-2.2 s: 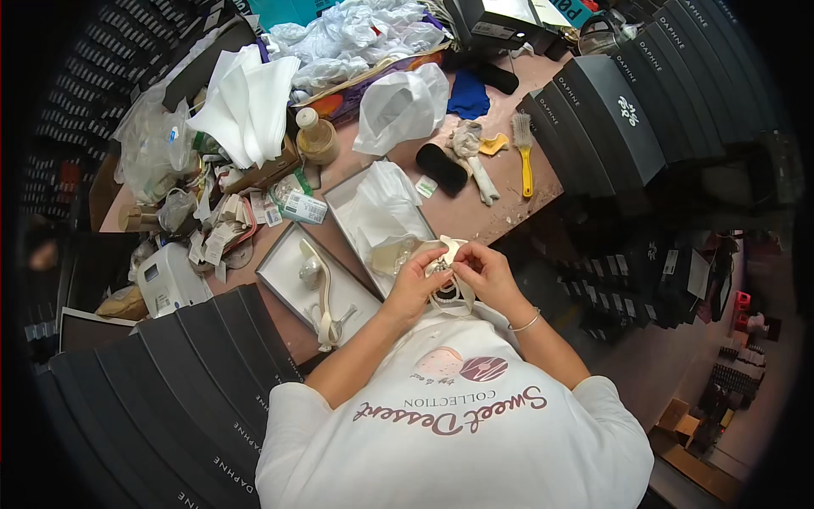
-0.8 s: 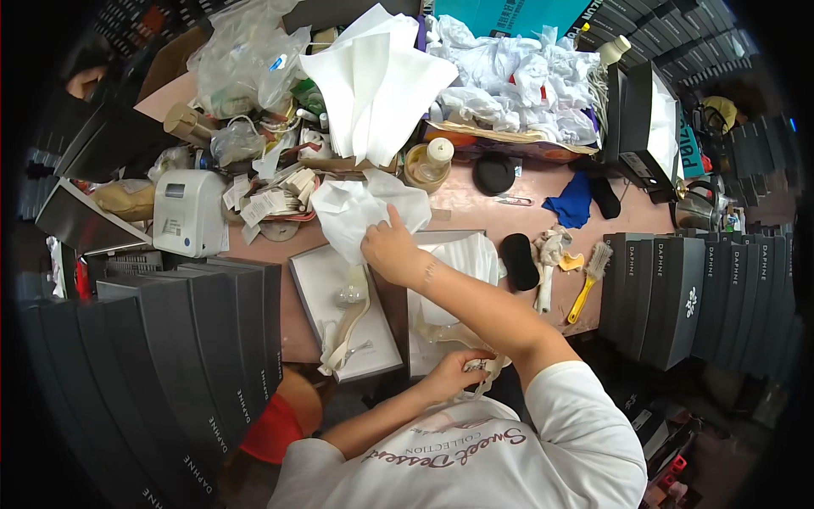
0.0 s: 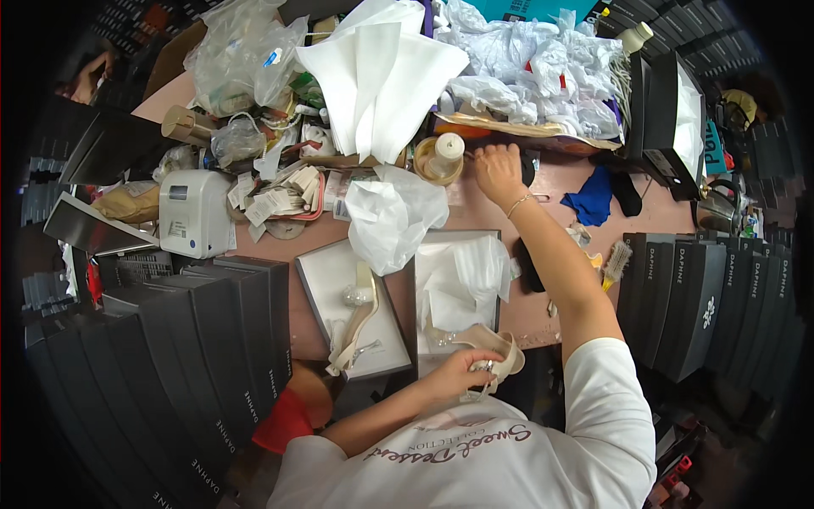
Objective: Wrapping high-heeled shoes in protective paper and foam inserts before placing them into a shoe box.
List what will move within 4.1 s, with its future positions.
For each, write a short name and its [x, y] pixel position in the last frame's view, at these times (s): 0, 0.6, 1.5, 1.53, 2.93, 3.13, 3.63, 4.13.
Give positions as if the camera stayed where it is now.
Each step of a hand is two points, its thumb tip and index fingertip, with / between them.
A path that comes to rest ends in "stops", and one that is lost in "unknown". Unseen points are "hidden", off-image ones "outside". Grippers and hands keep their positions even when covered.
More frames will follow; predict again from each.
small metal scissors: hidden [568, 377] [511, 388] [510, 388] [510, 377] stops
left hand: [492, 377]/[504, 359] [496, 365]/[504, 347] [496, 361]/[504, 344] [496, 362]/[504, 344] [502, 358]/[505, 360] [502, 357]/[505, 357] [497, 351]/[503, 352] [494, 356]/[500, 353]
right hand: [481, 160]/[483, 159] [560, 381]/[557, 373] [506, 393]/[513, 381] [506, 392]/[513, 381] [504, 377]/[514, 370] stops

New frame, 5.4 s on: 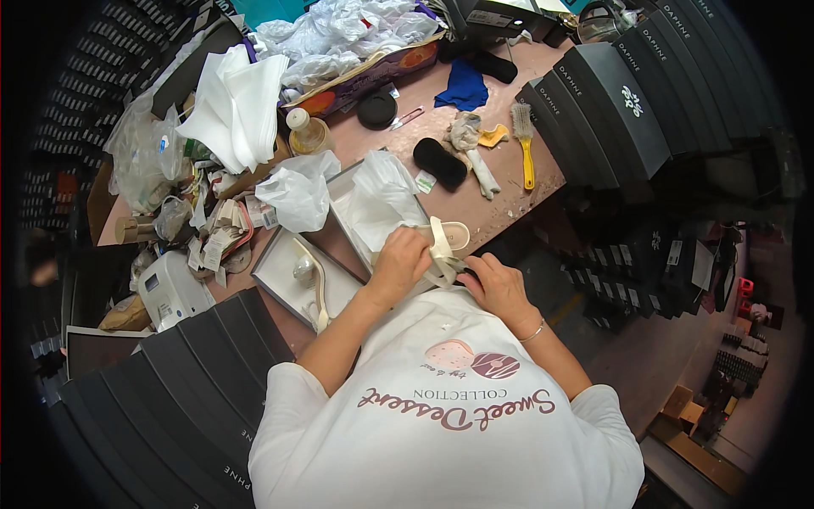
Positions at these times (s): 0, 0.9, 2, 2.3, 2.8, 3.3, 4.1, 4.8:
cream high-heeled sandal with ribbon ties: [430, 247] [419, 247] [395, 228] [397, 235] [397, 235] [403, 257] [402, 255] [394, 248]
small metal scissors: [460, 265] [467, 242] [444, 131] stops
left hand: [428, 252]/[428, 246] [369, 180]/[371, 177] [426, 279]/[415, 266] [418, 276]/[413, 268] [425, 272]/[422, 263] [413, 317]/[412, 312] [380, 362]/[369, 343] [412, 268]/[406, 267]
right hand: [464, 277]/[469, 260] [466, 253]/[463, 257] [437, 237]/[427, 249] [449, 255]/[441, 254] [465, 261]/[457, 259] [470, 297]/[473, 303] [477, 320]/[476, 300] [414, 263]/[408, 257]

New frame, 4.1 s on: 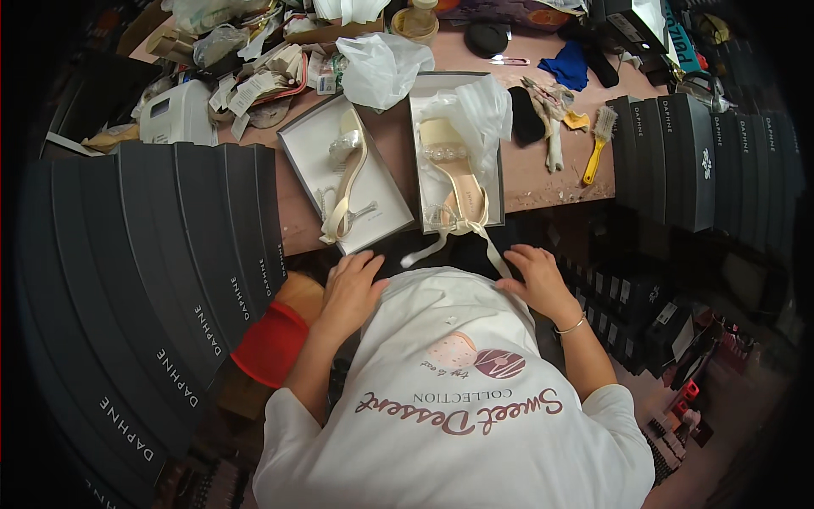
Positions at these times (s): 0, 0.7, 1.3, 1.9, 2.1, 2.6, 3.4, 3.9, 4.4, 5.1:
left hand: [385, 280]/[382, 255] [471, 192]/[463, 189] [461, 215]/[456, 211] [453, 208]/[452, 204] [447, 207]/[449, 205] [447, 207]/[446, 206] [462, 214]/[458, 205] [464, 208]/[461, 203] [437, 238]/[438, 229] [436, 301]/[440, 299]
right hand: [502, 277]/[508, 257] [475, 188]/[467, 181] [474, 192]/[470, 182] [470, 201]/[476, 170] [467, 211]/[474, 177] [467, 212]/[469, 188] [478, 215]/[470, 198] [475, 218]/[479, 193] [484, 239]/[488, 215] [493, 275]/[497, 271]

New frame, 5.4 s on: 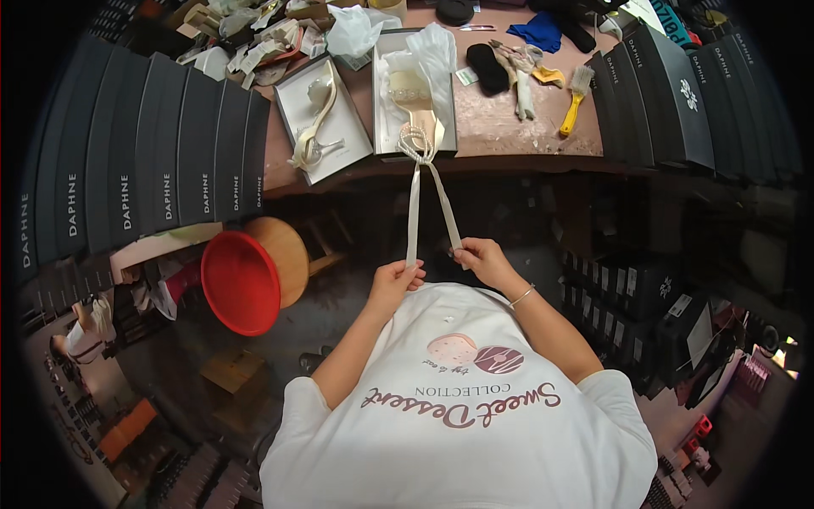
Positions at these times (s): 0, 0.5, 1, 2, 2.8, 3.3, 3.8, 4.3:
left hand: [416, 265]/[422, 264] [429, 272]/[426, 267] [415, 153]/[409, 157] [417, 183]/[411, 163] [406, 147]/[414, 153] [408, 186]/[417, 181] [417, 220]/[427, 218] [413, 174]/[417, 176]
right hand: [456, 253]/[455, 254] [447, 272]/[450, 269] [440, 149]/[448, 144] [436, 185]/[435, 192] [432, 156]/[434, 149] [447, 172]/[449, 159] [425, 183]/[419, 187] [414, 191]/[410, 192]

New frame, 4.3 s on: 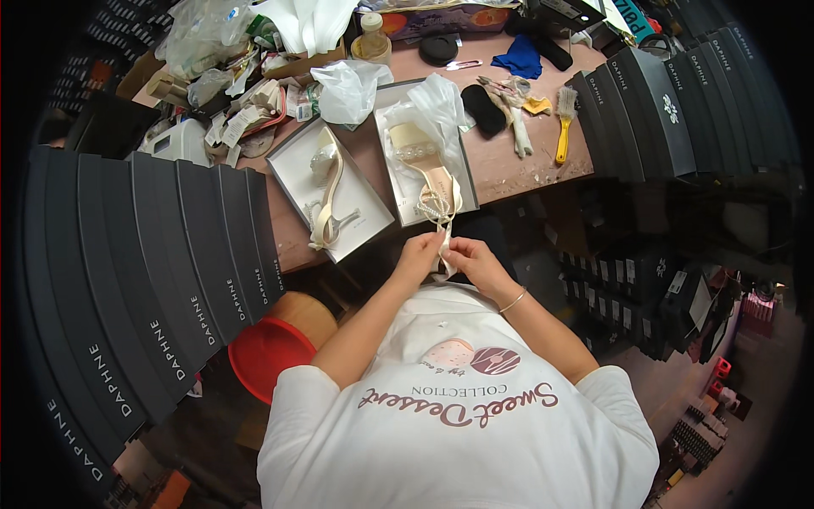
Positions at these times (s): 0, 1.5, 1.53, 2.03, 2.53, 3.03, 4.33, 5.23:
left hand: [438, 237]/[440, 237] [435, 231]/[442, 235] [435, 230]/[441, 234] [433, 226]/[442, 230] [446, 234]/[448, 232] [448, 230]/[449, 226] [412, 214]/[419, 212] [446, 201]/[451, 191]
right hand: [444, 254]/[439, 255] [449, 233]/[448, 230] [450, 233]/[449, 232] [449, 227]/[445, 227] [515, 231]/[509, 240] [457, 230]/[466, 235] [454, 212]/[456, 199] [460, 191]/[456, 188]

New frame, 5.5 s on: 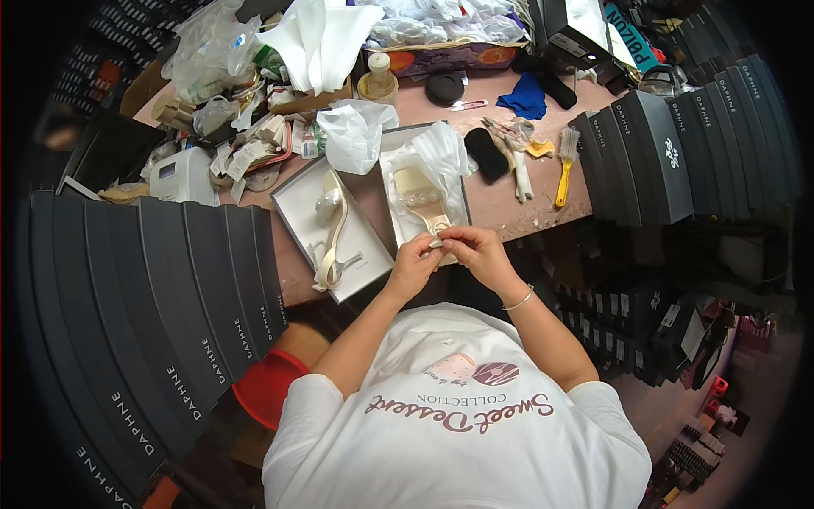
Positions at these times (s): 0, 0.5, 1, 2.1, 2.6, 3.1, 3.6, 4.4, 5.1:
cream high-heeled sandal with ribbon ties: [422, 206] [426, 209] [427, 209] [426, 206] [427, 212] [428, 218] [429, 208] [445, 240] [456, 230]
left hand: [446, 249]/[449, 247] [442, 247]/[442, 240] [436, 250]/[442, 238] [434, 260]/[433, 248] [432, 259]/[431, 252] [401, 269]/[393, 247] [385, 261]/[391, 254] [459, 239]/[467, 240] [469, 226]/[476, 226]
right hand: [447, 243]/[442, 234] [456, 237]/[457, 237] [451, 258]/[450, 250] [445, 252]/[445, 255] [452, 250]/[453, 254] [467, 263]/[479, 217] [443, 240]/[443, 229] [448, 222]/[427, 197] [456, 215]/[440, 203]

